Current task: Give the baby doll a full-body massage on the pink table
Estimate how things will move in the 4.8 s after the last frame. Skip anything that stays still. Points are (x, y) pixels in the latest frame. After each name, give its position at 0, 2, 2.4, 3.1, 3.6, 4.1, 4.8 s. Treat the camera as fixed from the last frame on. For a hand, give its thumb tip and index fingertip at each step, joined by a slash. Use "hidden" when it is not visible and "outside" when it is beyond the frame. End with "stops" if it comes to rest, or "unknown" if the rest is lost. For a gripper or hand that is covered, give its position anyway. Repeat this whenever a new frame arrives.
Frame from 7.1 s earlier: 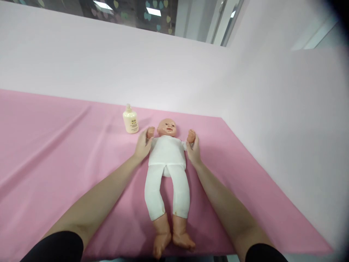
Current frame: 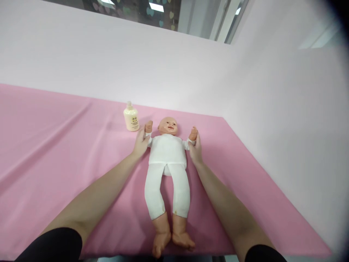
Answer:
right hand: (189, 142)/(196, 129) (185, 143)/(187, 132) (189, 140)/(200, 131) (186, 143)/(185, 134) (186, 142)/(185, 136) (188, 141)/(203, 130) (182, 145)/(185, 132)

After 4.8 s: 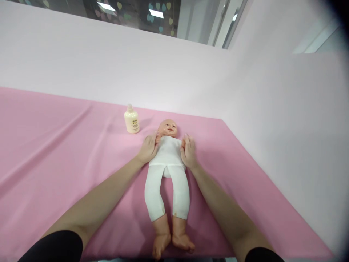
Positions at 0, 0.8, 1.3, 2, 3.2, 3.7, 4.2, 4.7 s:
right hand: (181, 147)/(184, 134) (185, 147)/(184, 139) (187, 143)/(203, 133) (185, 145)/(191, 133) (187, 146)/(186, 138) (182, 146)/(193, 133) (184, 145)/(190, 133) (184, 144)/(185, 136)

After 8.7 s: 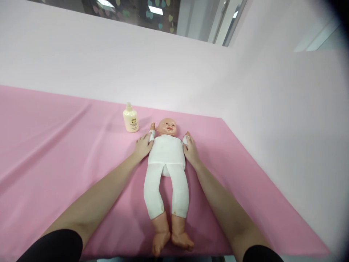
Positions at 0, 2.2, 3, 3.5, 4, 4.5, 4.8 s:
left hand: (152, 140)/(151, 132) (151, 141)/(149, 128) (153, 139)/(149, 126) (152, 140)/(150, 136) (152, 140)/(149, 142) (151, 139)/(149, 130) (151, 139)/(150, 133)

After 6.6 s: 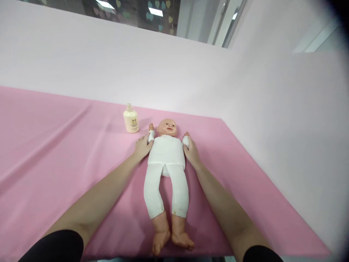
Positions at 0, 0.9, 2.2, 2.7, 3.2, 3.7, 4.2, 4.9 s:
left hand: (152, 140)/(150, 133) (152, 139)/(147, 130) (152, 140)/(149, 132) (155, 141)/(142, 124) (155, 140)/(147, 126) (153, 140)/(150, 131) (154, 140)/(145, 128) (155, 139)/(146, 126)
right hand: (185, 145)/(187, 133) (185, 144)/(192, 134) (185, 145)/(187, 134) (182, 145)/(198, 133) (184, 144)/(192, 132) (185, 145)/(186, 134) unknown

